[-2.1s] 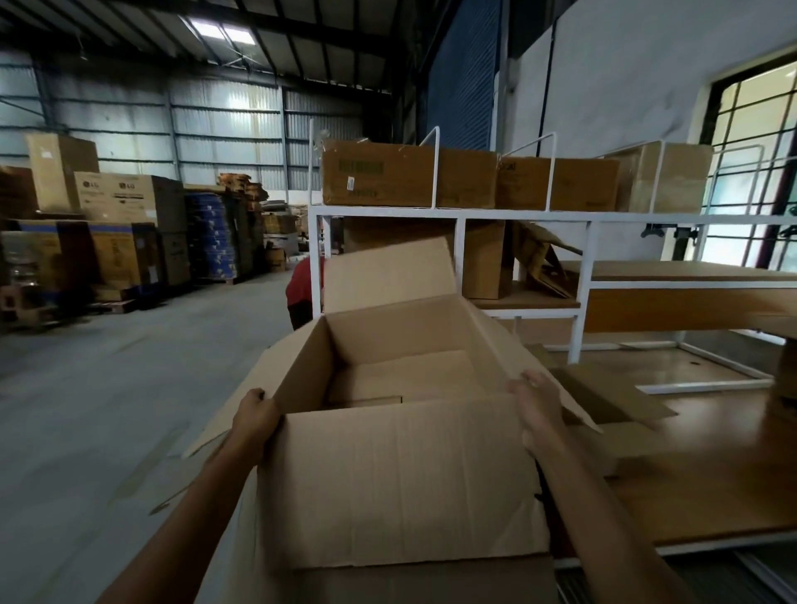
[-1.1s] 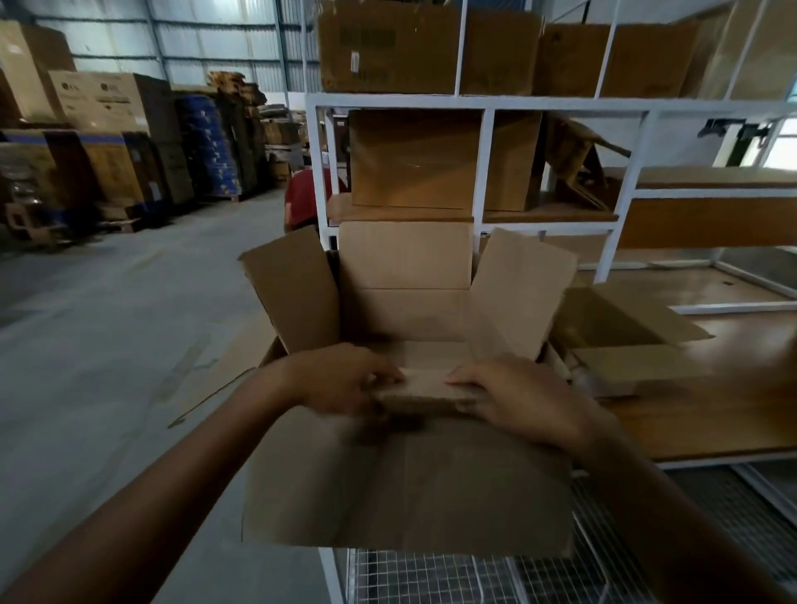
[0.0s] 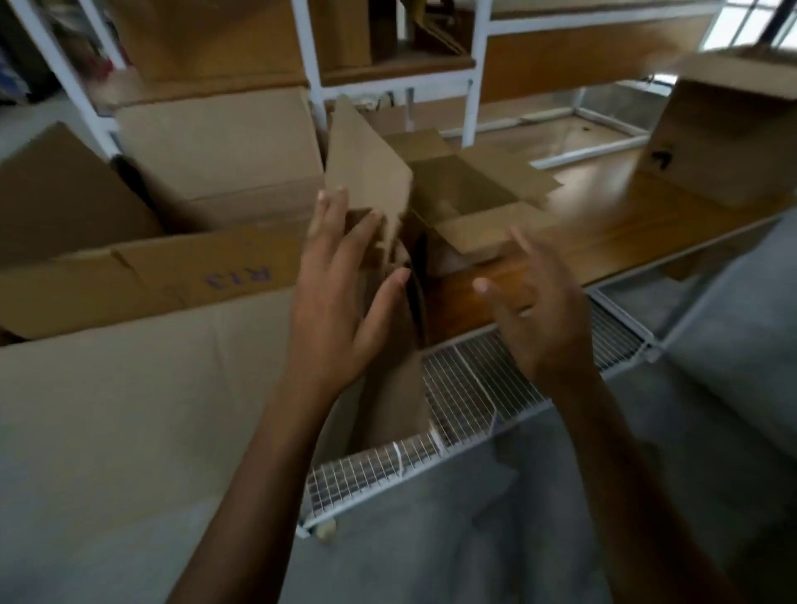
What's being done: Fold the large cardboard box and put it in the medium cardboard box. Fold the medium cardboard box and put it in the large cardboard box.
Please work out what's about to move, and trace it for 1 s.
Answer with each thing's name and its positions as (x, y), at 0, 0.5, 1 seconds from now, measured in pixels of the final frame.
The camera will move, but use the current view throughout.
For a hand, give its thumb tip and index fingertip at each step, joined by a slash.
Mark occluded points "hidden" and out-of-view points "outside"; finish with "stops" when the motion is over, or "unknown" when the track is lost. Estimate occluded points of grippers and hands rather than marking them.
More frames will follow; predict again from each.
left hand: (395, 267)/(374, 220) (679, 356)/(650, 328) (776, 285)/(743, 269)
right hand: (477, 280)/(508, 227) outside outside

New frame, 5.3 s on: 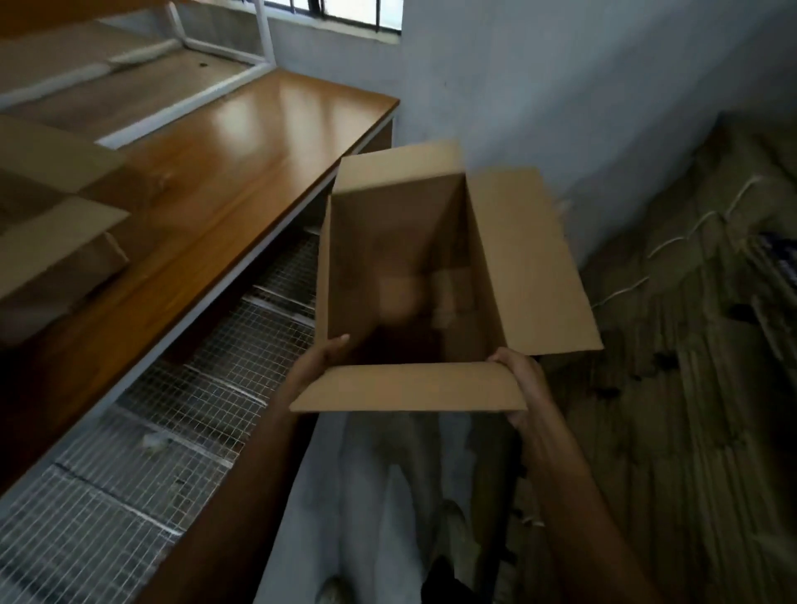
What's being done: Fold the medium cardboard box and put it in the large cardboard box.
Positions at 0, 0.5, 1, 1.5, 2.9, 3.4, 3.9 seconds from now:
medium cardboard box: (417, 280) (440, 280) (320, 101) hidden hidden outside outside
left hand: (346, 344)/(357, 345) (332, 421)/(336, 418) unknown
right hand: (485, 362)/(485, 367) (557, 425)/(547, 448) (623, 529)/outside unknown

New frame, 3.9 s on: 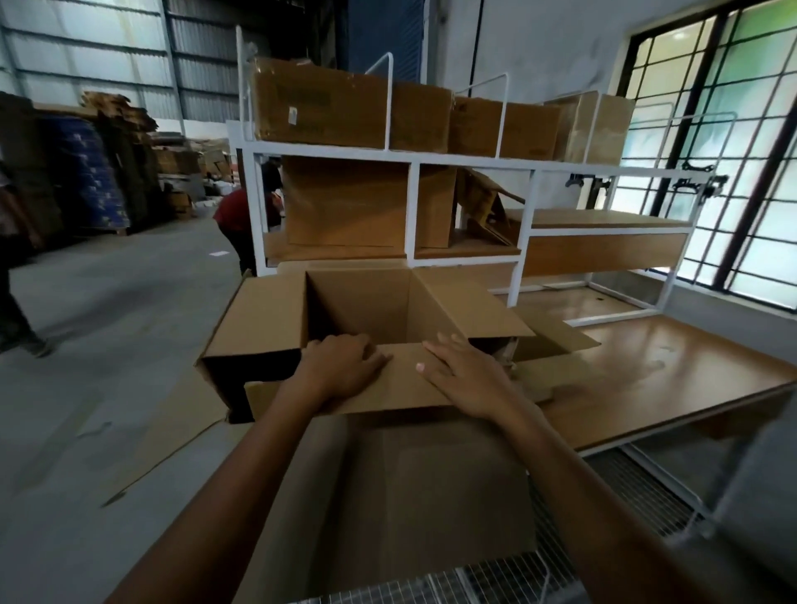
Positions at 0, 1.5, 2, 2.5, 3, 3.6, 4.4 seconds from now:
medium cardboard box: (367, 330) (414, 317) stops
small cardboard box: (542, 351) (542, 351) (538, 338) (537, 340) (544, 340) (633, 337) (748, 240)
left hand: (391, 349)/(372, 359) (576, 351)/(560, 346) (498, 356)/(480, 331) (506, 358)/(490, 347) (512, 366)/(493, 364) (562, 374)/(544, 362) (597, 275)/(578, 229)
right hand: (420, 361)/(425, 336) (621, 365)/(612, 354) (557, 350)/(556, 338) (568, 350)/(563, 336) (577, 351)/(574, 340) (667, 382)/(661, 378) (752, 305)/(744, 286)

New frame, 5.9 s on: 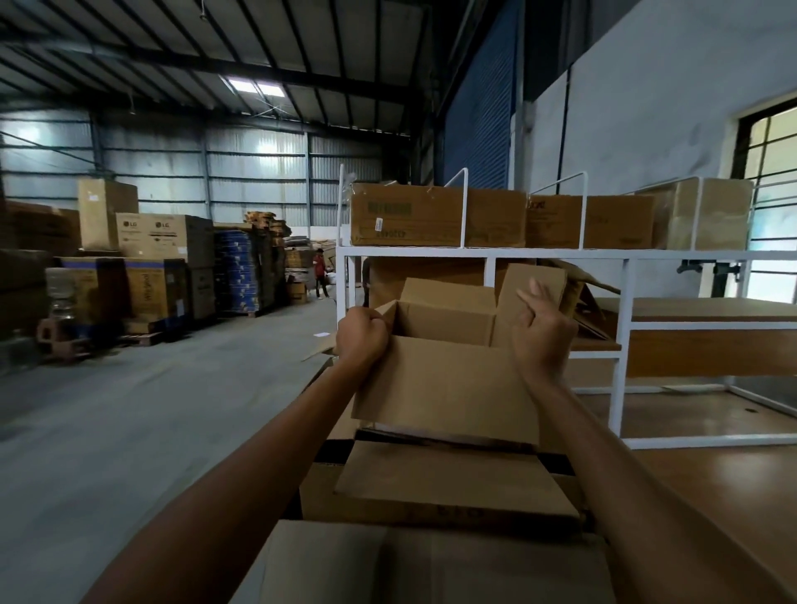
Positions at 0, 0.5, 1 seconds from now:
small cardboard box: (448, 349) (433, 403) (436, 398)
left hand: (373, 322)/(387, 325) (383, 421)/(371, 415) (448, 467)/(438, 462)
right hand: (530, 307)/(525, 289) (503, 396)/(503, 414) (461, 460)/(450, 455)

